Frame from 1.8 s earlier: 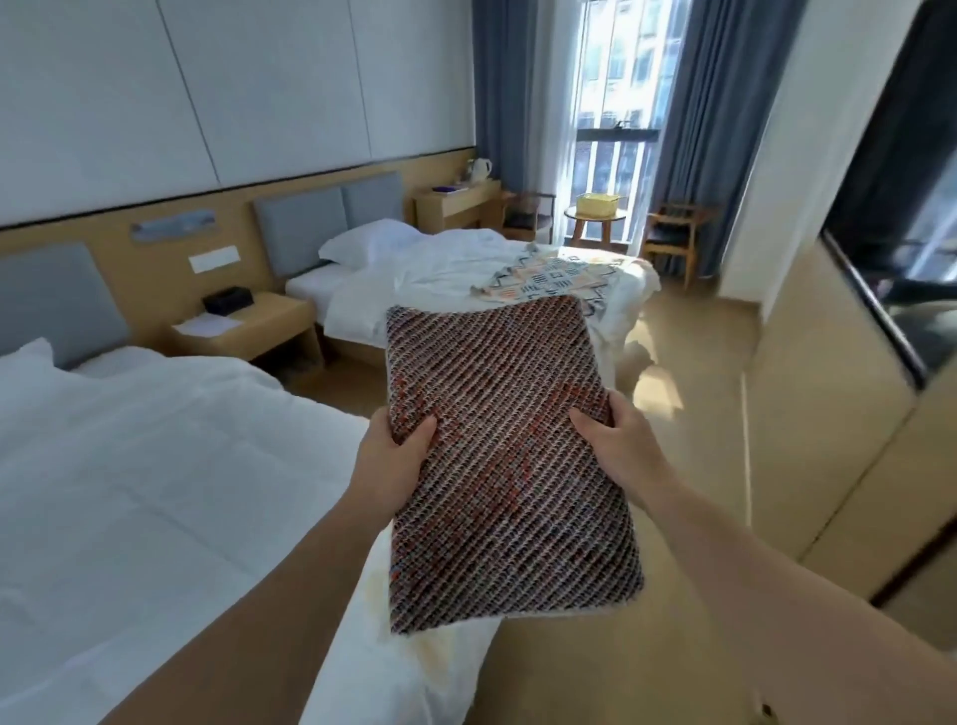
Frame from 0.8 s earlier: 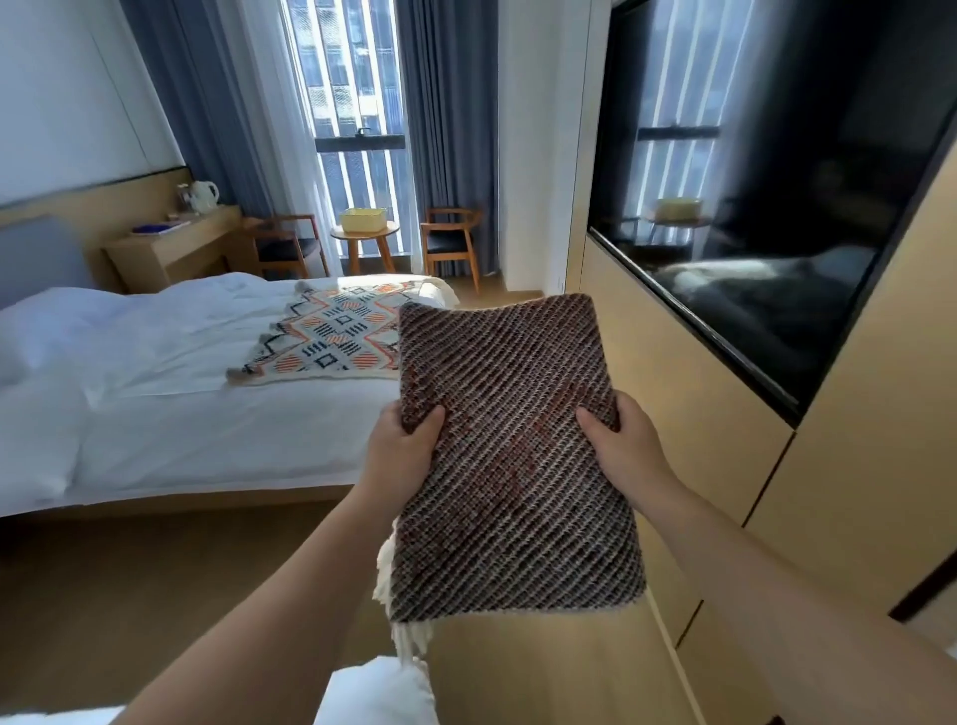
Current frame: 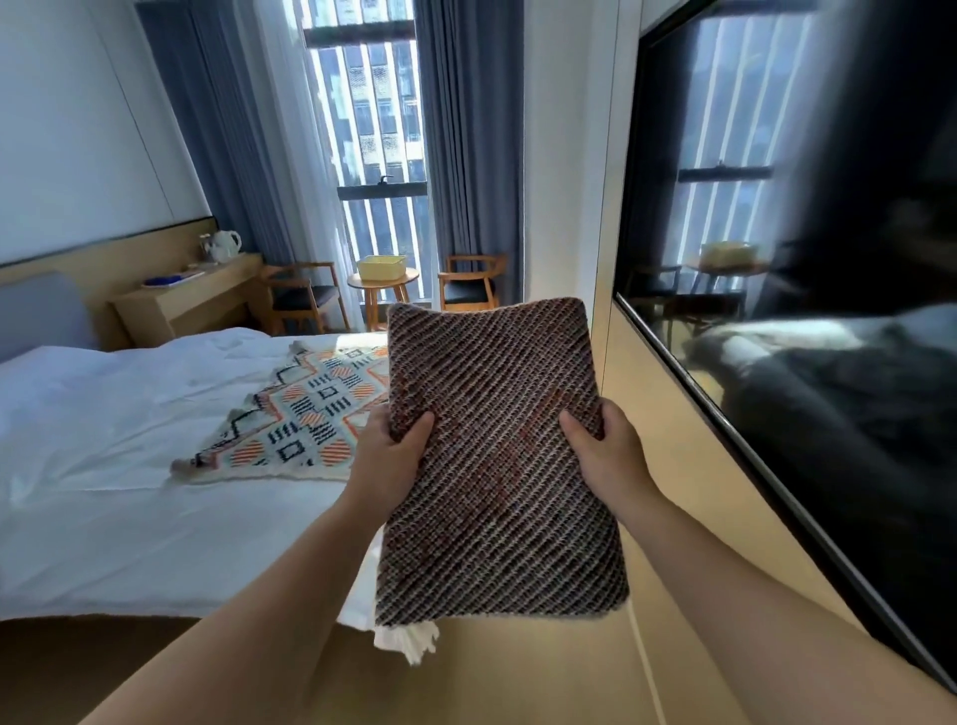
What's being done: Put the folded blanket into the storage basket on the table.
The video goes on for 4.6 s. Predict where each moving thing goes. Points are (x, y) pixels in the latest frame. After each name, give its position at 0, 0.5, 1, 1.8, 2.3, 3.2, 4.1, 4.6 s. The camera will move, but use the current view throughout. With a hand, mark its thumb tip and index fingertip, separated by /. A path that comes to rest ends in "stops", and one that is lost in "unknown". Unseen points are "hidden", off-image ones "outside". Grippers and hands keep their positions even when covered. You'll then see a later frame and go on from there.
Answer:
folded brown knitted blanket: (498, 463) (491, 370) (485, 311) (503, 271) (485, 251) (480, 233) (432, 226) (409, 223)
left hand: (430, 413)/(421, 409) (449, 337)/(444, 337) (456, 285)/(452, 286) (481, 256)/(477, 258) (467, 236)/(464, 238) (464, 223)/(461, 224) (420, 219)/(416, 218) (398, 216)/(394, 216)
right hand: (562, 411)/(568, 401) (533, 334)/(540, 332) (513, 283)/(522, 289) (521, 250)/(524, 253) (501, 234)/(506, 237) (488, 220)/(490, 223) (439, 215)/(440, 216) (413, 214)/(414, 216)

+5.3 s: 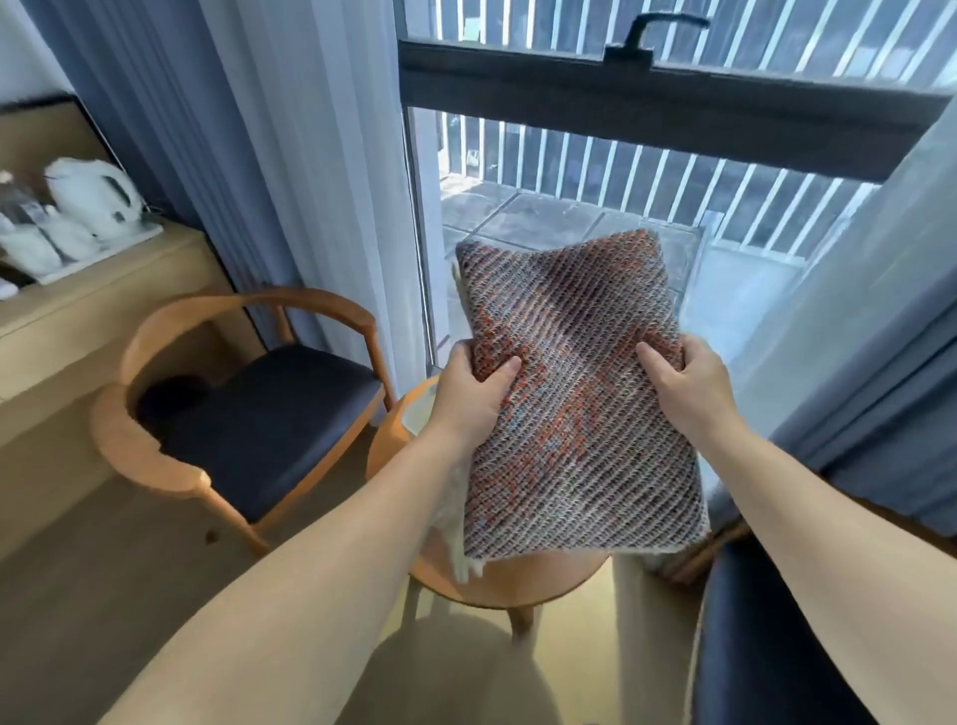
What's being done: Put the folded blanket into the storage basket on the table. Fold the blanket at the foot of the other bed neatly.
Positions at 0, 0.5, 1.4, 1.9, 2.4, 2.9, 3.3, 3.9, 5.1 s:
folded brown knitted blanket: (579, 401) (551, 297) (506, 425) (506, 440) (508, 458) (499, 450) (497, 450) (502, 441) hidden
left hand: (517, 356)/(499, 346) (506, 281)/(493, 278) (474, 443)/(462, 453) (479, 452)/(458, 421) (480, 441)/(446, 429) (533, 494)/(514, 455) (534, 522)/(523, 467) (471, 436)/(451, 395) unknown
right hand: (643, 346)/(649, 349) (582, 263)/(588, 266) (514, 388)/(523, 390) (513, 409)/(489, 388) (475, 415)/(469, 389) (539, 456)/(539, 432) (562, 470)/(557, 450) (537, 425)/(550, 416) unknown

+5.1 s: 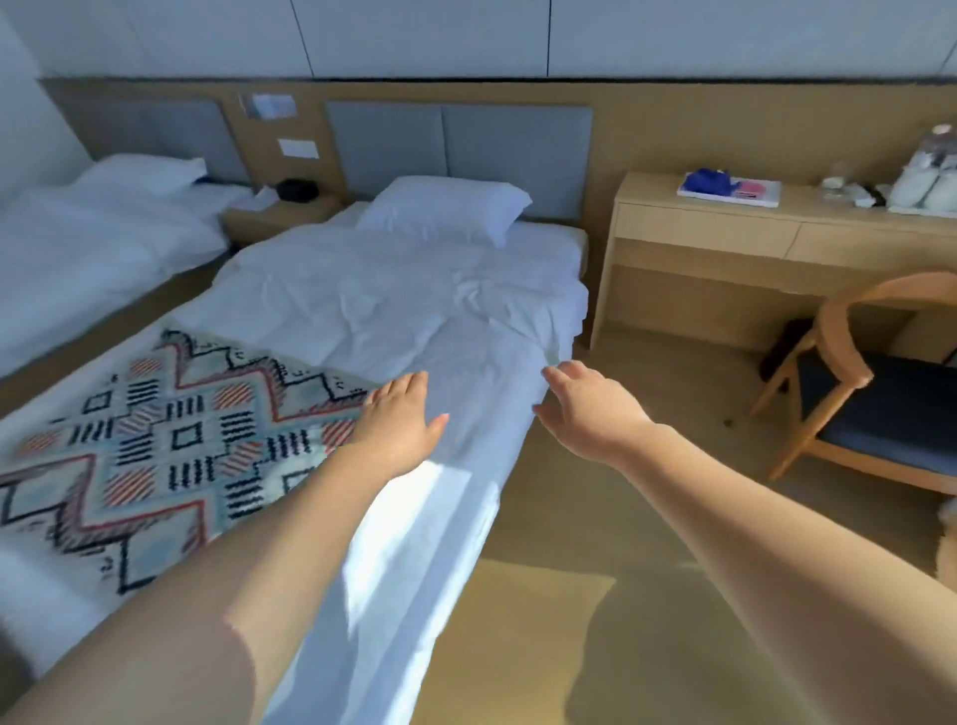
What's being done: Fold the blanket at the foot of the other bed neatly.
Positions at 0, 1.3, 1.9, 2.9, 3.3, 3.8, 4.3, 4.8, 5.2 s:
geometric patterned blanket with tassels: (187, 441) (187, 441) (187, 441) (187, 441) (187, 441) (251, 447) (214, 457) (165, 479) (154, 490)
left hand: (440, 414)/(416, 376) outside outside (259, 417)/(271, 391) (313, 403)/(324, 382) (330, 379)/(340, 364) (278, 398)/(277, 402) (204, 450)/(215, 450) (150, 506)/(156, 508)
right hand: (531, 403)/(542, 371) (40, 600)/(90, 536) (60, 506)/(104, 471) (312, 441)/(336, 434) (376, 401)/(385, 392) (402, 398)/(405, 383) (373, 429)/(375, 432) (315, 478)/(326, 484) (267, 558)/(283, 566)

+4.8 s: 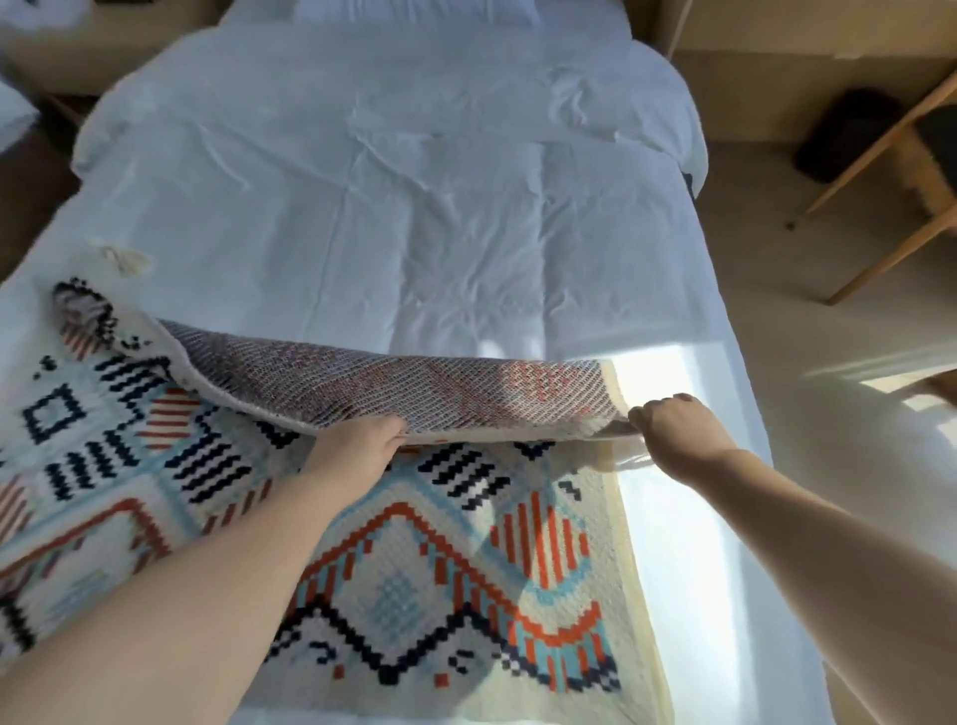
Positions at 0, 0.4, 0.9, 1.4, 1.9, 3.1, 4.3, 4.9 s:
geometric patterned blanket with tassels: (307, 493) (305, 520) (317, 545) (321, 536) (310, 556) (279, 506) (234, 540) (244, 541)
left hand: (401, 432)/(404, 425) (389, 553)/(388, 550) (378, 683)/(389, 661) outside/(387, 675) outside/(256, 668) outside outside outside
right hand: (637, 416)/(635, 418) (656, 554)/(661, 551) (672, 678)/(664, 670) outside/(661, 690) (429, 720)/(459, 621) (109, 487)/(93, 448) (30, 524)/(28, 517) (23, 628)/(28, 576)

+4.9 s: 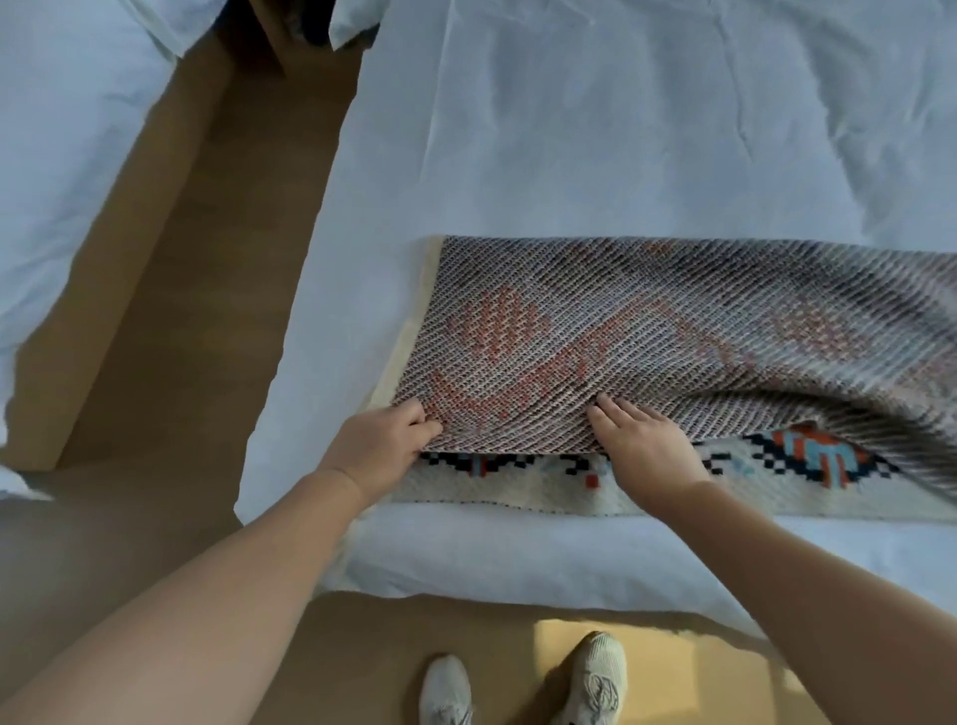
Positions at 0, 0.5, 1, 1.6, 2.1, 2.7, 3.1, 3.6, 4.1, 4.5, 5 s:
geometric patterned blanket with tassels: (755, 374) (774, 378) (766, 377) (741, 383) (719, 389) (719, 389) (719, 389) (719, 389) (753, 406) (868, 392) outside
left hand: (398, 458)/(427, 433) (429, 520)/(426, 461) (430, 516)/(456, 465) (787, 516)/(813, 451) (914, 468)/(879, 402) outside outside outside outside outside outside
right hand: (620, 435)/(589, 390) (637, 493)/(619, 439) (778, 483)/(761, 428) (895, 517)/(869, 457) outside outside outside outside outside outside outside

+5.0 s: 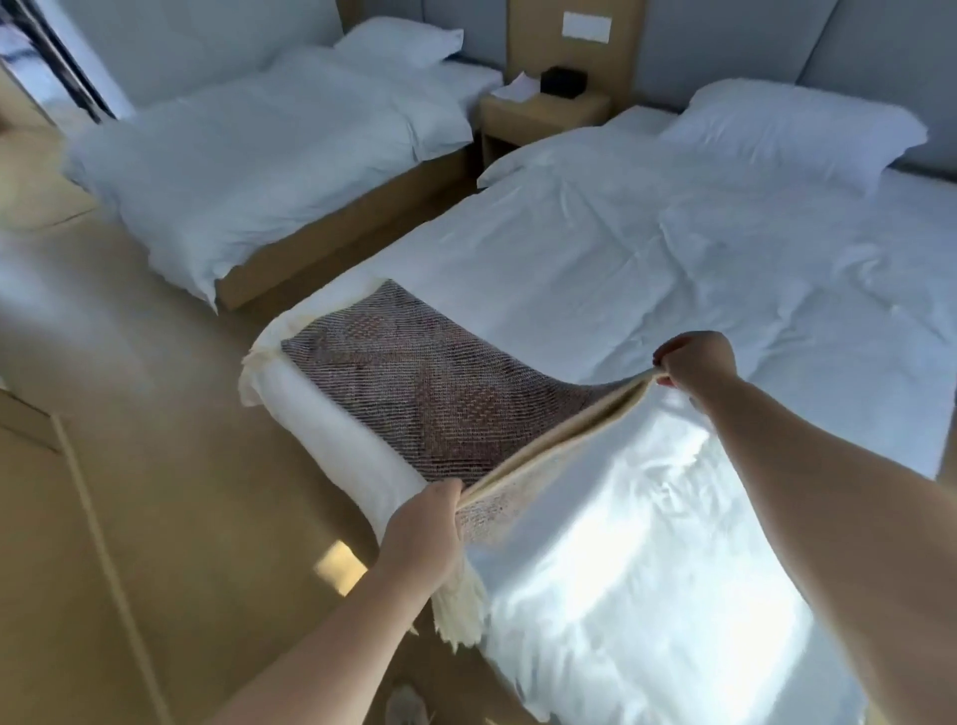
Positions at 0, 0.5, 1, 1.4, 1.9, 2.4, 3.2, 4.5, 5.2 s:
geometric patterned blanket with tassels: (464, 411) (413, 382) (410, 352) (398, 344) (362, 336) (362, 355) (385, 347) (391, 352) (361, 324)
left hand: (447, 508)/(458, 499) (324, 420)/(343, 398) (289, 338)/(301, 338) (274, 318)/(279, 322) (267, 318)/(274, 319) (283, 344)/(291, 329) (407, 378)/(418, 356) (439, 440)/(459, 429) (408, 396)/(416, 375)
right hand: (662, 371)/(652, 363) (532, 287)/(517, 288) (484, 226)/(468, 233) (446, 225)/(434, 230) (399, 250)/(390, 254) (386, 282)/(386, 274) (473, 354)/(506, 347) (487, 373)/(513, 360) (445, 302)/(467, 297)

